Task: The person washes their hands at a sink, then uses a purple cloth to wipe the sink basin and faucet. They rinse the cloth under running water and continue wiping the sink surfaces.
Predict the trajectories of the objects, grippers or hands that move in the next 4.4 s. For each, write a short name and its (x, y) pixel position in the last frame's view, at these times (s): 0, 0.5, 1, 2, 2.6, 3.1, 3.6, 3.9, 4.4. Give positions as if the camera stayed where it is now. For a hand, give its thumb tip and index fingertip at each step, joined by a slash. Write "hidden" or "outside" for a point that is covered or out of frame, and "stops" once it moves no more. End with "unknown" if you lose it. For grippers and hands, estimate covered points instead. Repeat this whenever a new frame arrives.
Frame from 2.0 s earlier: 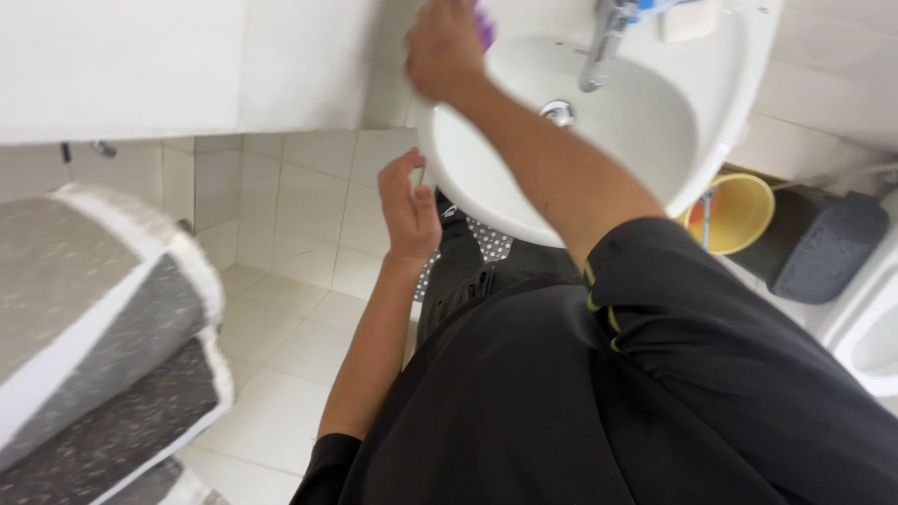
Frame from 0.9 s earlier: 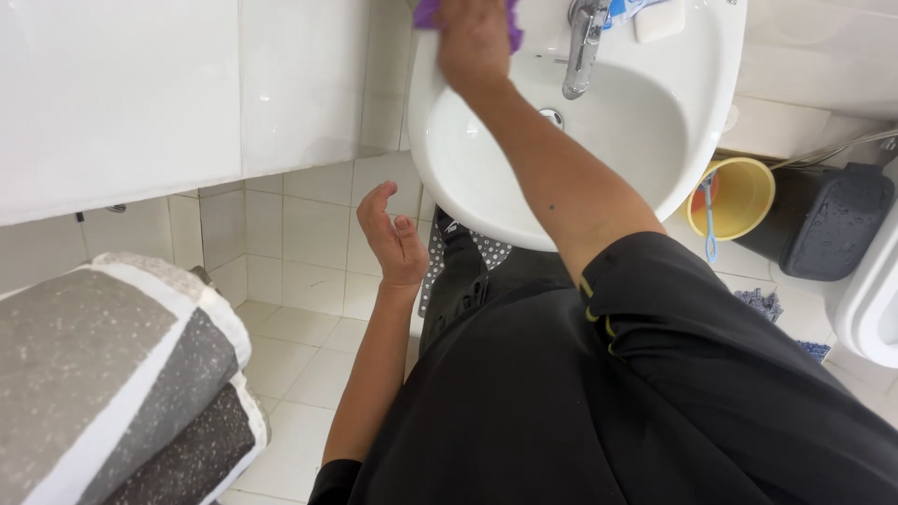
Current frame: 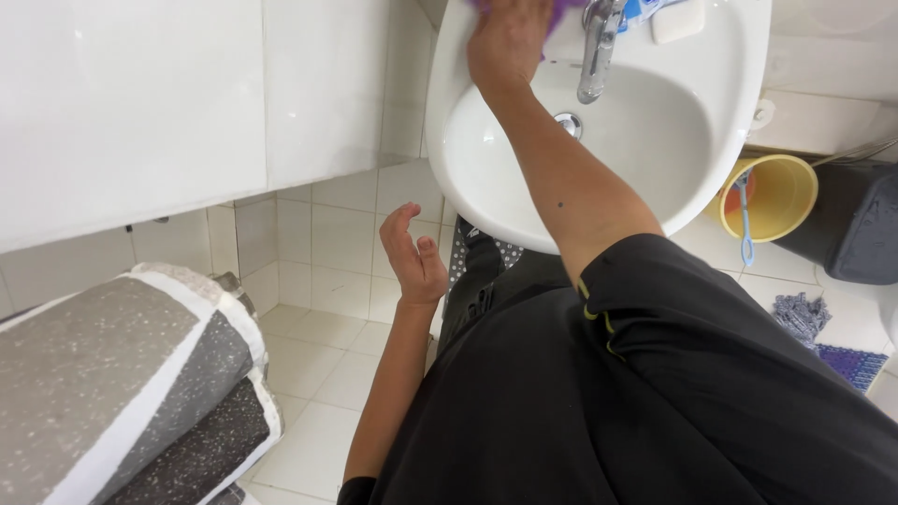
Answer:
purple cloth: (540, 8) (435, 191) (692, 185) (713, 47) (726, 98) (685, 214) (535, 250) (459, 191) (616, 137)
left hand: (426, 239)/(415, 208) (457, 231)/(451, 198) (501, 214)/(491, 185) (507, 215)/(491, 190) (504, 215)/(493, 189) (511, 216)/(503, 191) (473, 221)/(470, 192) (460, 231)/(451, 198) (467, 207)/(459, 186)
right hand: (484, 18)/(493, 5) (435, 243)/(425, 217) (673, 225)/(672, 189) (684, 39)/(710, 25) (720, 101)/(740, 99) (655, 230)/(670, 225) (501, 257)/(502, 247) (456, 190)/(449, 178) (575, 163)/(567, 151)

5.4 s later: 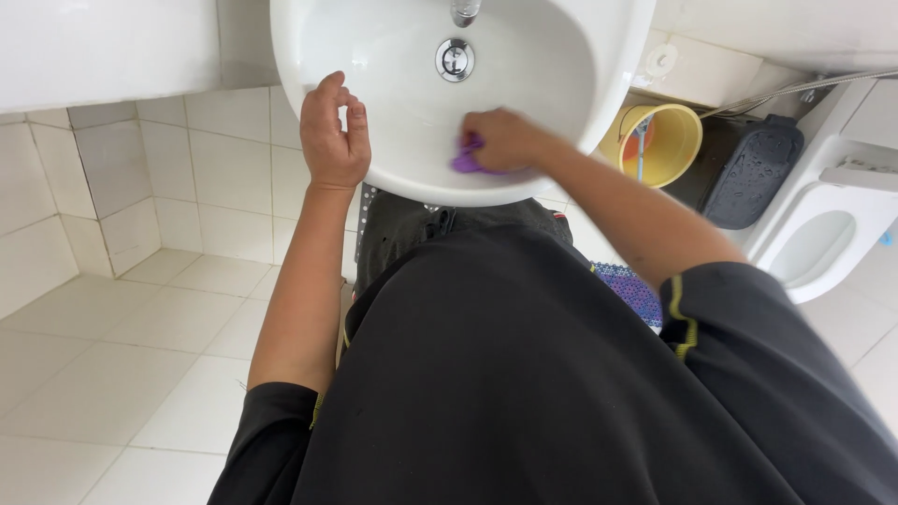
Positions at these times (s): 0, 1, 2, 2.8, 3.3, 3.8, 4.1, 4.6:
purple cloth: (470, 156) (375, 118) (377, 106) (630, 103) (632, 80) (635, 54) outside hidden
left hand: (360, 101)/(344, 77) (312, 115)/(314, 59) (337, 118)/(325, 76) (538, 170)/(535, 124) (557, 173)/(553, 127) (621, 150)/(631, 100) (616, 157)/(632, 103) (598, 159)/(614, 108)
right hand: (454, 168)/(465, 145) (368, 167)/(346, 133) (380, 152)/(351, 129) (614, 119)/(638, 107) (653, 8)/(637, 6) (644, 62)/(628, 47) outside (647, 19)/(631, 10)

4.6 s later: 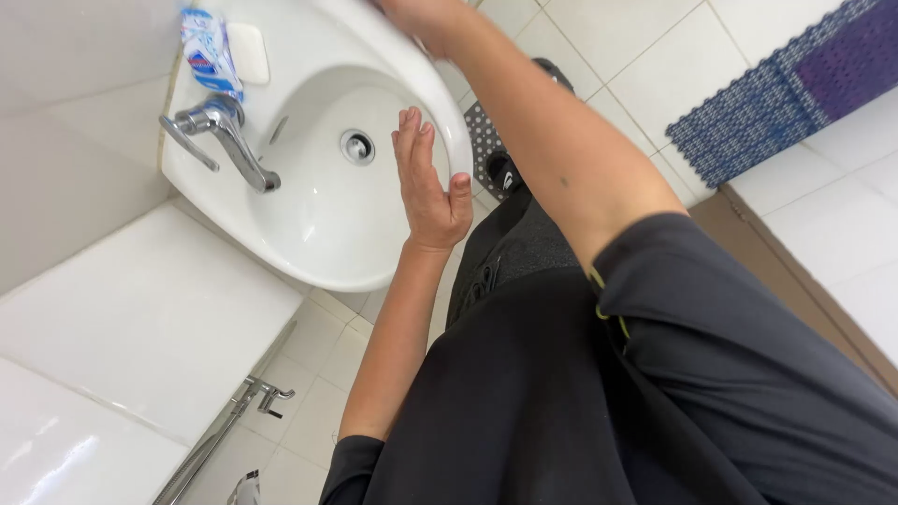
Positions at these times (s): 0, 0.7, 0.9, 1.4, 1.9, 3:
purple cloth: hidden hidden hidden (435, 194) (549, 142) hidden
left hand: (461, 174)/(427, 127) (441, 188)/(403, 160) (442, 196)/(403, 168) (431, 239)/(388, 222) (433, 247)/(390, 231) (423, 278)/(384, 277)
right hand: (383, 9)/(377, 4) (547, 60)/(504, 59) (542, 42)/(544, 38) (454, 230)/(430, 210) (566, 165)/(546, 187) unknown

